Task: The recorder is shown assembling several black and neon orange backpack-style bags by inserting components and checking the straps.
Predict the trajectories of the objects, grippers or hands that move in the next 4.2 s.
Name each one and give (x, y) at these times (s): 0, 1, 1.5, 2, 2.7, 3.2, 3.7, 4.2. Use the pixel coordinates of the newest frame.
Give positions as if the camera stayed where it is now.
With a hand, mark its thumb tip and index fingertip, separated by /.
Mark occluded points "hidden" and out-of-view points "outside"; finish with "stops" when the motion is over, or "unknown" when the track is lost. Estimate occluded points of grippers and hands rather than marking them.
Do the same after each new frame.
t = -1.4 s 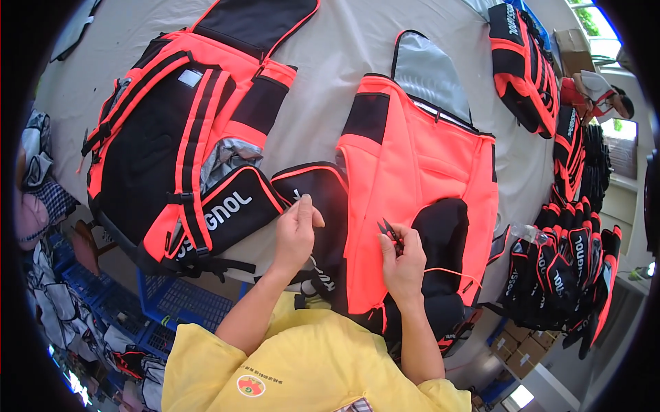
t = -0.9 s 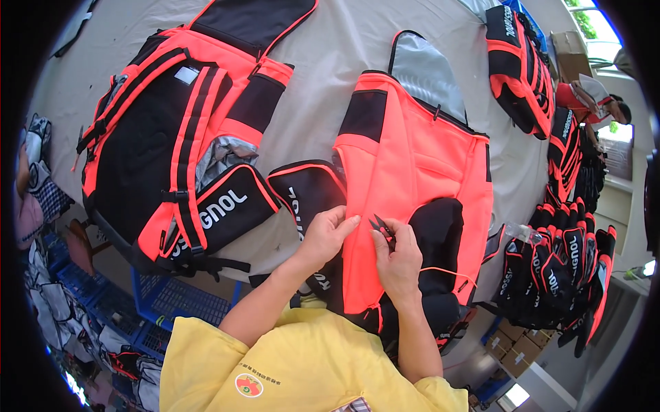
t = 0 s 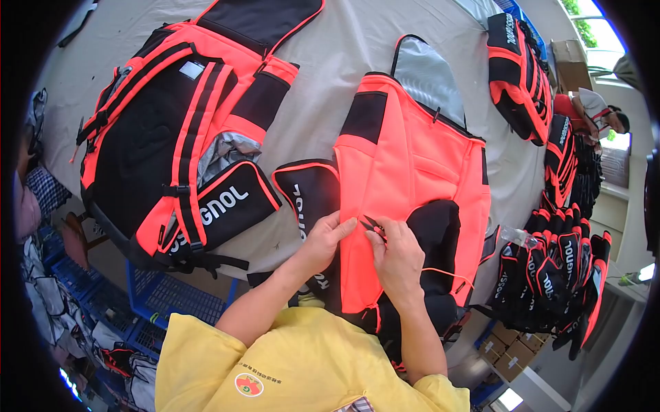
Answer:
neon orange and black bag with open flaps: (405, 203) (379, 214) (383, 230) (406, 271) (409, 253) (397, 231) (398, 240) (400, 211)
small black thread snips: (375, 229) (435, 363) (441, 335) (459, 325) (397, 324) (370, 334) (369, 334) (383, 325)
thin neon orange cord: (448, 273) (446, 326) (440, 324) hidden hidden hidden hidden hidden
left hand: (355, 221)/(367, 213) (306, 176)/(315, 173) (309, 221)/(321, 214) (341, 258)/(344, 243) (333, 266)/(343, 252) (323, 255)/(334, 236) (326, 276)/(336, 254) (320, 217)/(335, 198)
right hand: (372, 233)/(382, 222) (436, 354)/(436, 353) (440, 330)/(438, 327) (459, 318)/(457, 317) (399, 322)/(394, 321) (368, 339)/(364, 332) (368, 339)/(364, 332) (380, 327)/(375, 324)

